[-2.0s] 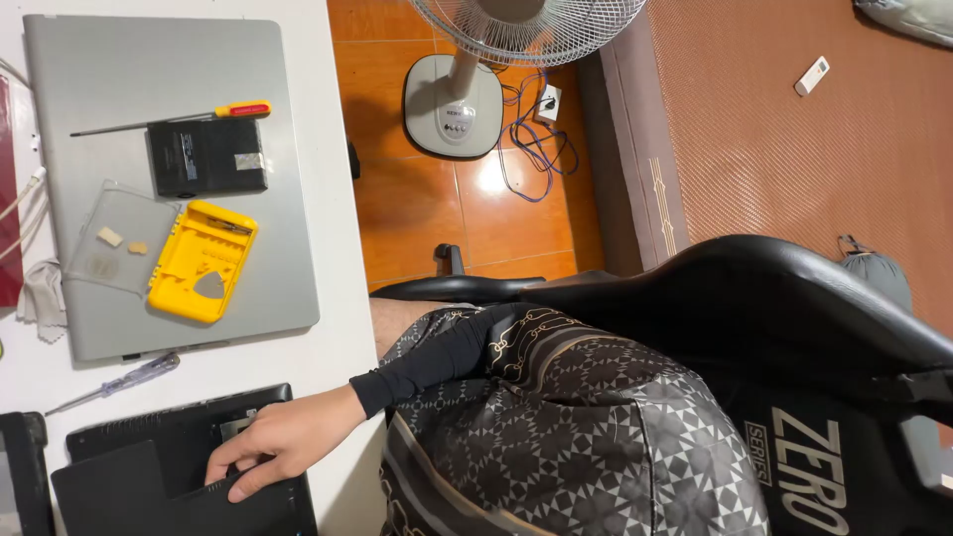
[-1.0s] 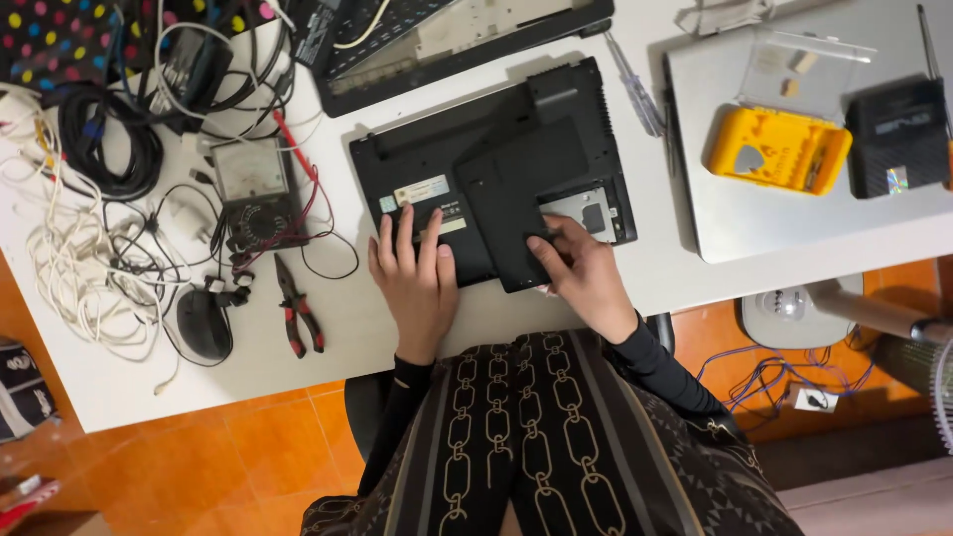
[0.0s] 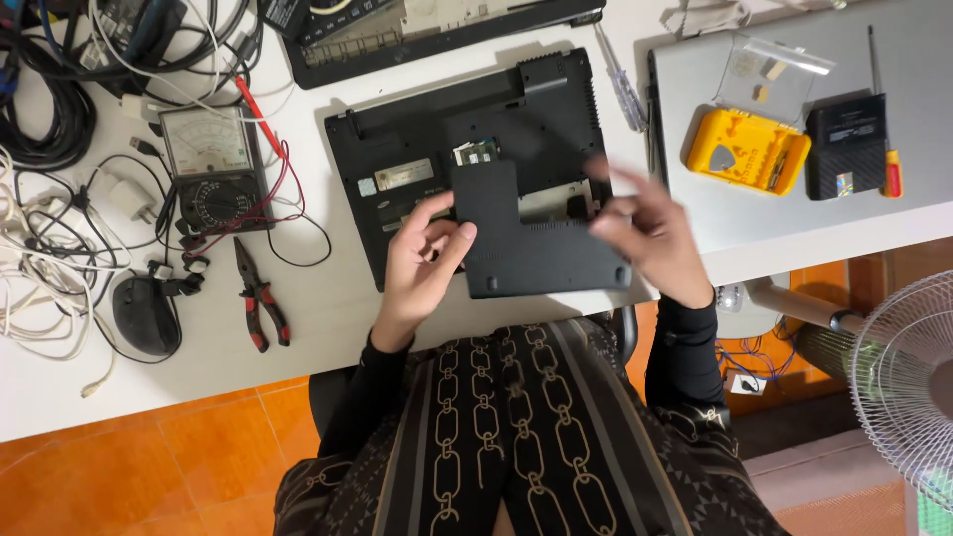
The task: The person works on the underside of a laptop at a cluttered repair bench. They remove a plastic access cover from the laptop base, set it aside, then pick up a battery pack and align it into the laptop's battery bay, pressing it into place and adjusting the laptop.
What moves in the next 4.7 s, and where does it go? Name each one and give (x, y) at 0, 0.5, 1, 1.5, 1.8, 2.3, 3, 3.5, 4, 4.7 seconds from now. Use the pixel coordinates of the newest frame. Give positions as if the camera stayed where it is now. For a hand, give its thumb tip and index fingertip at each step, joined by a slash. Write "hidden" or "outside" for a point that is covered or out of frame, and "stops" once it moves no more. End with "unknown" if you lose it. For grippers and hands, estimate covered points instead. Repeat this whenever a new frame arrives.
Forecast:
black L-shaped plastic access cover: (521, 246) (532, 201) (496, 160) (541, 218) (525, 195) (506, 222) (496, 218) (508, 235) (471, 175) (472, 184)
left hand: (470, 232)/(460, 195) (497, 256)/(483, 223) (484, 267)/(469, 231) (430, 248)/(458, 216) (481, 252)/(486, 228) (441, 209)/(456, 193) (426, 229)/(394, 178) (399, 216)/(458, 198) (453, 246)/(442, 199) (468, 251)/(452, 209)
right hand: (588, 236)/(588, 185) (565, 223)/(581, 174) (580, 214)/(591, 162) (618, 200)/(605, 177) (616, 174)/(611, 123) (612, 206)/(621, 157) (574, 232)/(566, 201) (594, 239)/(591, 229) (610, 195)/(619, 156) (527, 249)/(522, 217)

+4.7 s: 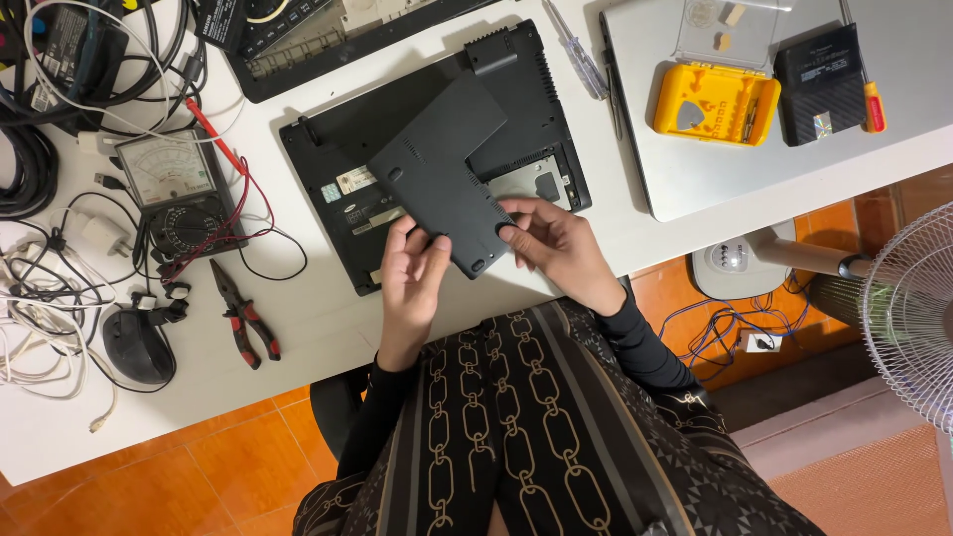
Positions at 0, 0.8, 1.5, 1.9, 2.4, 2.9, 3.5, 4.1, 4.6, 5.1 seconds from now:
black L-shaped plastic access cover: (442, 176) (509, 251) (498, 196) (514, 202) (502, 205) stops
left hand: (445, 244)/(426, 203) (437, 235)/(409, 185) (438, 185)/(399, 137) (477, 277)/(397, 174) (472, 271)/(408, 186) (476, 277)/(410, 183) (479, 273)/(420, 167) (473, 271)/(418, 142) (481, 272)/(421, 139) (477, 268)/(418, 133)
right hand: (504, 237)/(498, 205) (556, 190)/(541, 177) (579, 187)/(573, 160) (547, 215)/(541, 207) (538, 219)/(532, 215) (535, 220)/(531, 215) (531, 229)/(529, 230) (529, 232)/(528, 234) (528, 233)/(527, 232) (531, 223)/(527, 219)

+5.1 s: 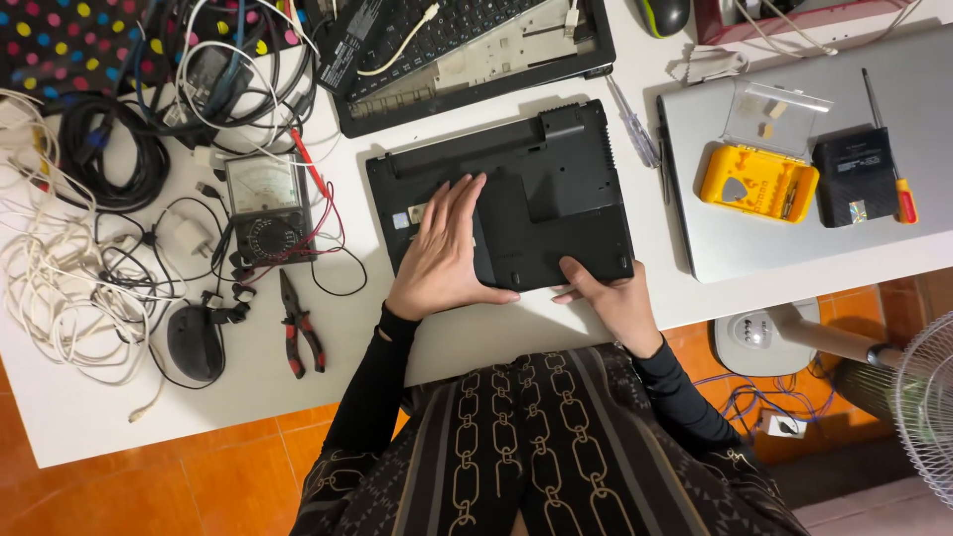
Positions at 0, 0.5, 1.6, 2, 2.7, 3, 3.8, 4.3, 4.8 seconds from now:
left hand: (513, 302)/(475, 177) (520, 300)/(475, 178) (519, 292)/(462, 177) (520, 299)/(470, 179) (520, 298)/(483, 187) (521, 300)/(482, 187) (522, 299)/(475, 188) (511, 272)/(457, 183) (467, 239)/(437, 181)
right hand: (566, 265)/(562, 262) (562, 264)/(558, 263) (565, 261)/(561, 260) (564, 261)/(559, 260) (615, 251)/(626, 218) (611, 248)/(625, 220) (610, 242)/(617, 213) (596, 247)/(623, 214) (592, 256)/(630, 220)

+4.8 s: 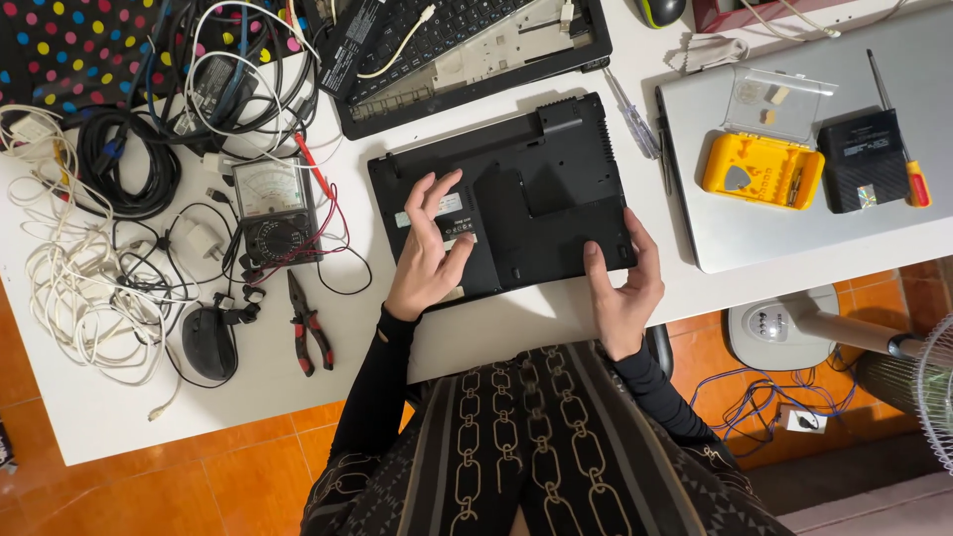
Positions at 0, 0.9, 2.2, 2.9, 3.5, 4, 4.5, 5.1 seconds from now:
left hand: (465, 234)/(434, 177) (455, 244)/(450, 180) (515, 297)/(476, 186) (516, 295)/(482, 187) (516, 299)/(481, 191) (516, 300)/(480, 192) (524, 295)/(481, 191) (523, 290)/(478, 188)
right hand: (589, 247)/(626, 210) (574, 261)/(615, 230) (583, 250)/(622, 217) (588, 244)/(622, 214) (594, 245)/(626, 208) (598, 243)/(621, 210) stops

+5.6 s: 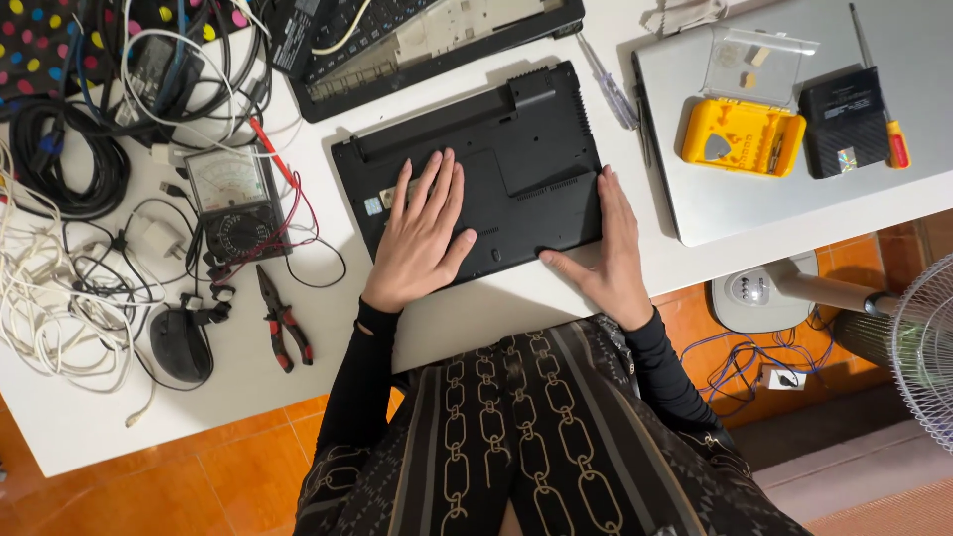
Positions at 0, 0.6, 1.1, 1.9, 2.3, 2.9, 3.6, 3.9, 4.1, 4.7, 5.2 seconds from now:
black L-shaped plastic access cover: (521, 217) (519, 213) (516, 224) (514, 231) (513, 235) (513, 238) (518, 241) stops
left hand: (475, 232)/(458, 167) (484, 239)/(463, 168) (493, 248)/(484, 182) (500, 245)/(495, 185) (499, 249)/(489, 188) (500, 237)/(480, 175) (506, 244)/(487, 183) (497, 238)/(489, 183) (497, 234)/(493, 182) (500, 231)/(489, 177) (447, 234)/(447, 194)
right hand: (541, 259)/(603, 175) (539, 259)/(603, 175) (537, 263)/(596, 186) (532, 269)/(590, 196) (528, 272)/(589, 200) (529, 271)/(588, 199) (532, 273)/(591, 205) (534, 271)/(591, 206) (533, 272)/(574, 208) (559, 256)/(592, 213) (564, 248)/(593, 218)

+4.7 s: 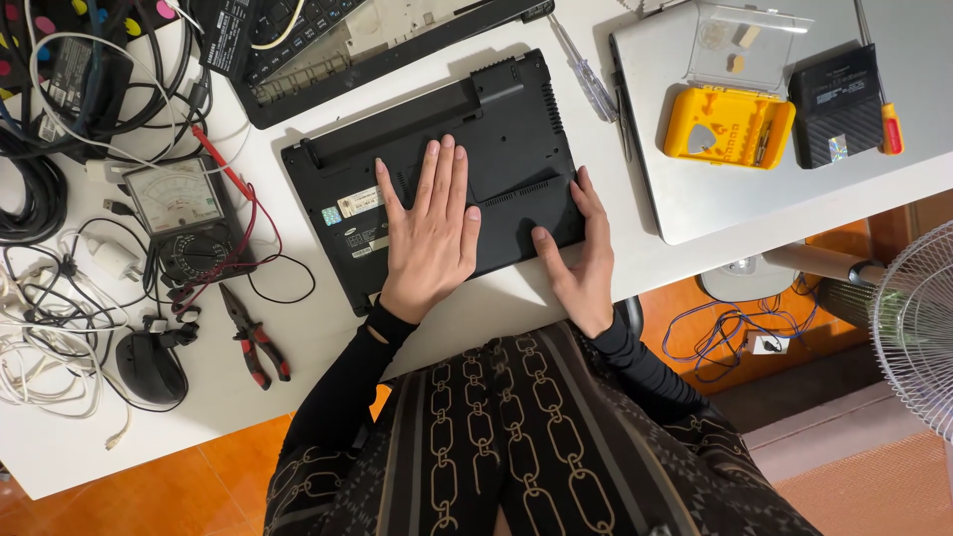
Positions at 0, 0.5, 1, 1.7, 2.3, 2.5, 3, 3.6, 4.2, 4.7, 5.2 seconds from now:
left hand: (473, 208)/(457, 148) (415, 213)/(412, 169) (444, 226)/(426, 174) (433, 230)/(414, 169) (465, 231)/(468, 187) (465, 230)/(479, 191) (475, 240)/(480, 193) (479, 240)/(490, 193) (485, 246)/(484, 185) (489, 251)/(483, 185) (501, 250)/(502, 188)
right hand: (537, 232)/(573, 183) (543, 222)/(574, 188) (542, 219)/(574, 181) (523, 221)/(567, 185) (515, 220)/(560, 165) (516, 218)/(554, 163) (537, 216)/(564, 178) (519, 211)/(564, 187) (528, 235)/(580, 174) (507, 255)/(571, 182) (519, 243)/(582, 178)

